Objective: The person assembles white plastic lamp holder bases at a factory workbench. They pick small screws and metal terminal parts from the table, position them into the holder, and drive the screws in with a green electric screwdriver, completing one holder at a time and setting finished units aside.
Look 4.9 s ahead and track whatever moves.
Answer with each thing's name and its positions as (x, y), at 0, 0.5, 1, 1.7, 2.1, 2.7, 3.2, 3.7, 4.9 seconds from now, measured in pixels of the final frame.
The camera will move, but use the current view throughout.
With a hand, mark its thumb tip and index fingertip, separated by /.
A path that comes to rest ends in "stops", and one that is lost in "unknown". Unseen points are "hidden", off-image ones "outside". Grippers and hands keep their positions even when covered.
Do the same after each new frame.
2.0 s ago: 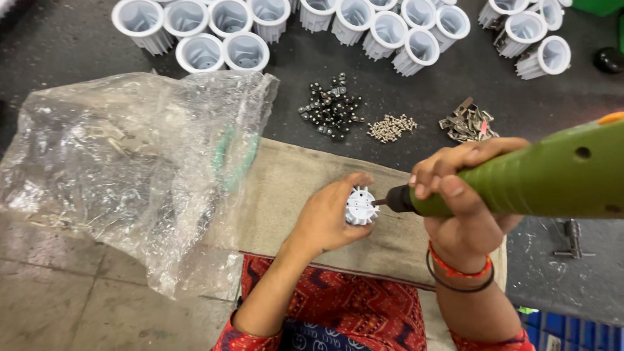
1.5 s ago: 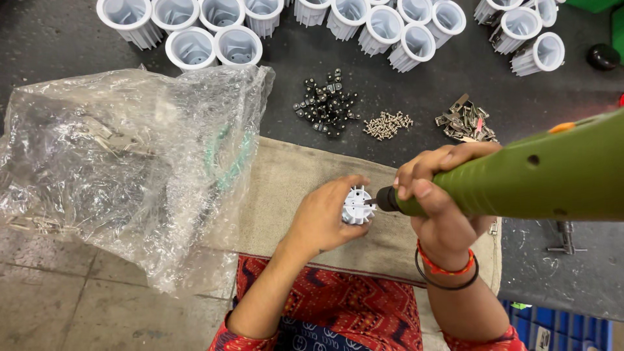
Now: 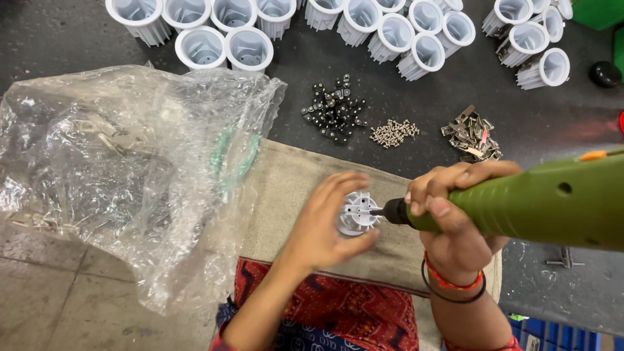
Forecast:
green electric screwdriver: (522, 205) (527, 187) (533, 180) (542, 195) (521, 192) (549, 187) (544, 194) (541, 197) (537, 190)
right hand: (438, 200)/(467, 183) (432, 193)/(459, 175) (405, 193)/(433, 175) (446, 193)/(473, 176) (420, 192)/(446, 176) (461, 188)/(492, 168) (451, 189)/(480, 174) (447, 191)/(478, 176) (443, 187)/(470, 170)

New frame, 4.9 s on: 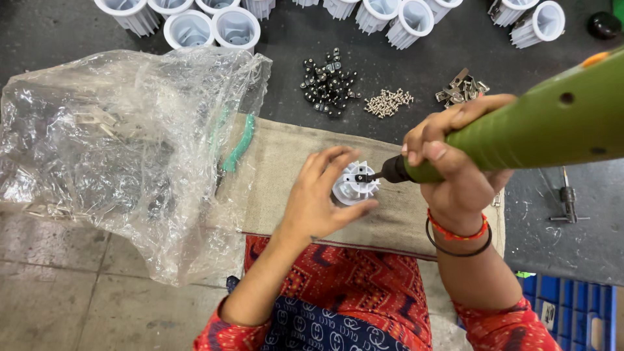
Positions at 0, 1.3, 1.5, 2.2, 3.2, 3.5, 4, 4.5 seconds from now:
green electric screwdriver: (527, 134) (498, 129) (492, 124) (538, 123) (554, 68) (540, 21) (537, 53) (537, 53)
white plastic lamp holder: (355, 183) (361, 183) (362, 184) (367, 181) (351, 181) (347, 185) stops
metal spring clip: hidden hidden hidden hidden hidden hidden (457, 94) (406, 148)
left hand: (371, 199)/(358, 158) (374, 202)/(356, 157) (374, 202)/(356, 157) (369, 200)/(364, 157) (359, 200)/(355, 157) (366, 202)/(344, 144) (362, 200)/(340, 149) (366, 200)/(339, 150)
right hand: (435, 143)/(460, 123) (429, 142)/(454, 119) (422, 142)/(443, 115) (455, 139)/(481, 117) (413, 141)/(430, 112) (404, 163)/(415, 112) (447, 98)/(451, 88) (417, 160)/(412, 154)

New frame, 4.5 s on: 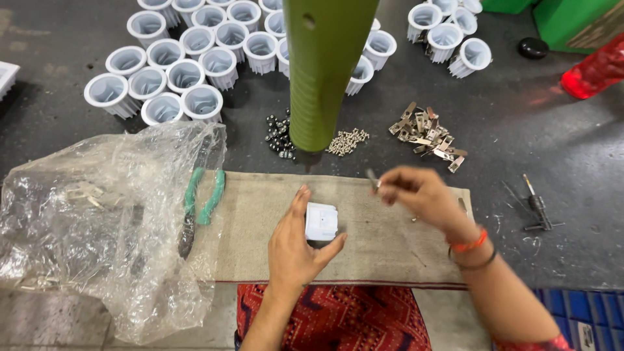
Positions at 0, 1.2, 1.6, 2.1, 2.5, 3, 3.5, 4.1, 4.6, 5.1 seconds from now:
green electric screwdriver: (324, 68) (324, 68) (324, 68) (324, 68) (324, 68) (324, 68) (324, 68) (324, 68) (429, 82) (451, 180)
white plastic lamp holder: (321, 222) (322, 220) (321, 220) (325, 216) (328, 217) (328, 217) (329, 217) (329, 216) (332, 215) (334, 215)
metal spring clip: (373, 179) (325, 216) (326, 217) (326, 215) (330, 219) (331, 219) (332, 211) (333, 209) (333, 214) (336, 215)
small silver screw: hidden hidden hidden hidden (355, 149) (340, 209) (330, 216) (331, 214) (337, 220) (340, 220)
left hand: (340, 234)/(305, 190) (337, 240)/(315, 189) (337, 240)/(318, 187) (337, 226)/(325, 186) stops
right hand: (386, 189)/(381, 184) (333, 232)/(334, 215) (331, 229)/(333, 213) (369, 168)/(361, 162) (358, 149)/(359, 145) (348, 211)/(344, 201) (347, 226)/(332, 217) (349, 220)/(336, 215) (393, 97)/(400, 76) (392, 184)/(410, 167)

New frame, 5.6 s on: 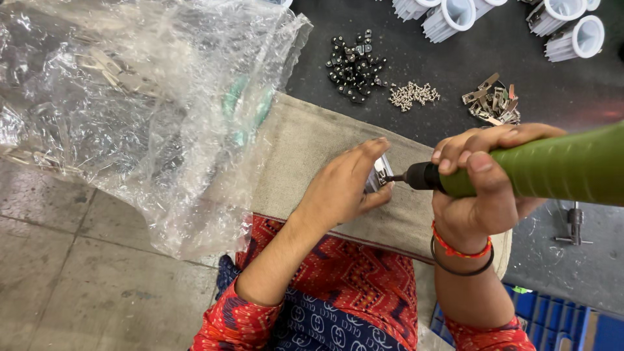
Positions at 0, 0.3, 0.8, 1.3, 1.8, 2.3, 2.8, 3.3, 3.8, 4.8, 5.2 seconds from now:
green electric screwdriver: (536, 169) (534, 165) (539, 171) (535, 180) (532, 177) (528, 173) (527, 166) (527, 165) (532, 169) (584, 151) (572, 155)
white plastic lamp holder: (379, 174) (379, 174) (381, 175) (382, 174) (382, 174) (382, 175) (383, 174) (383, 175) (385, 176) (339, 196) (366, 181)
left hand: (390, 188)/(383, 142) (390, 187)/(383, 141) (391, 186)/(385, 141) (391, 186)/(385, 141) (392, 186)/(385, 141) (392, 185)/(386, 140) (393, 186)/(386, 141) (393, 186)/(387, 141) (396, 188)/(387, 143) (352, 216)/(331, 154) (377, 197)/(372, 146)
right hand: (483, 155)/(509, 141) (486, 149)/(513, 137) (503, 153)/(532, 139) (494, 163)/(523, 149) (496, 159)/(525, 143) (497, 155)/(526, 139) (486, 148)/(517, 133) (482, 147)/(513, 133) (474, 153)/(509, 138) (504, 154)/(534, 137) (455, 157)/(485, 141)

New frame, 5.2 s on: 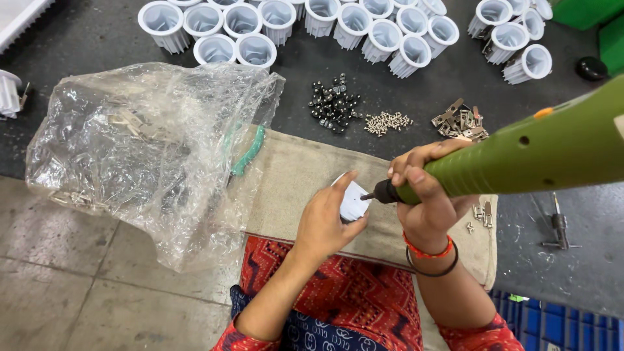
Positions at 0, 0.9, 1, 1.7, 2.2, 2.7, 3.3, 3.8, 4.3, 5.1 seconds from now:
green electric screwdriver: (512, 161) (507, 83) (508, 77) (430, 49) stops
white plastic lamp holder: (352, 201) (351, 192) (349, 189) (347, 189) (349, 189) (347, 189) (349, 188) (349, 190) (351, 188) (359, 194)
metal spring clip: hidden hidden hidden (442, 140) (373, 180) (352, 186) (352, 188) (352, 190) (354, 188) (364, 195)
left hand: (365, 215)/(354, 169) (364, 202)/(345, 158) (361, 199)/(343, 155) (359, 199)/(340, 158) (360, 202)/(342, 160) (360, 208)/(345, 158) (361, 198)/(351, 159) (362, 199)/(351, 160) (363, 199)/(355, 161) (372, 205)/(364, 168)
right hand: (415, 170)/(438, 155) (402, 163)/(410, 128) (415, 169)/(422, 127) (435, 147)/(440, 146) (379, 194)/(383, 180) (358, 199)/(362, 184) (391, 138)/(390, 133) (385, 135)/(392, 133) (380, 139)/(381, 132) (373, 140)/(372, 136)

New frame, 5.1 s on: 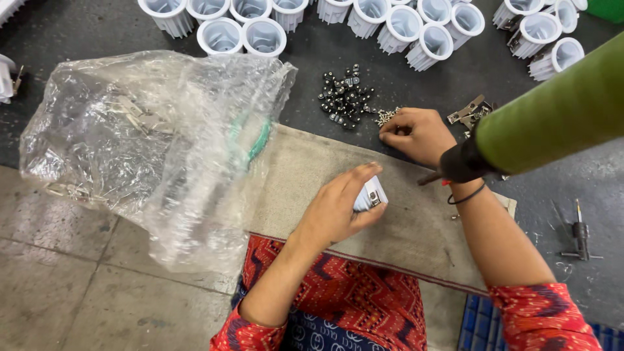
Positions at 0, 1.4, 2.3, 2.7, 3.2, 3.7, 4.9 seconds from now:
green electric screwdriver: (546, 122) (546, 122) (562, 126) (527, 177) (522, 184) (524, 195) outside
white plastic lamp holder: (369, 194) (369, 194) (370, 194) (371, 195) (372, 196) (377, 197) (397, 179)
metal spring clip: (373, 196) (374, 188) (374, 193) (376, 195) (377, 196) (381, 199) (398, 180)
small silver screw: (381, 134) (375, 191) (376, 199) (380, 197) (379, 195) hidden hidden
left hand: (381, 207)/(376, 167) (381, 211)/(376, 165) (384, 206)/(375, 165) (386, 207)/(377, 165) (387, 207)/(377, 164) (392, 208)/(379, 167) (406, 197)/(409, 156)
right hand: (385, 137)/(384, 132) (389, 205)/(377, 193) (559, 90)/(559, 79) (474, 163)/(497, 152) (474, 168)/(499, 156) (462, 174)/(495, 161) (412, 202)/(401, 159)

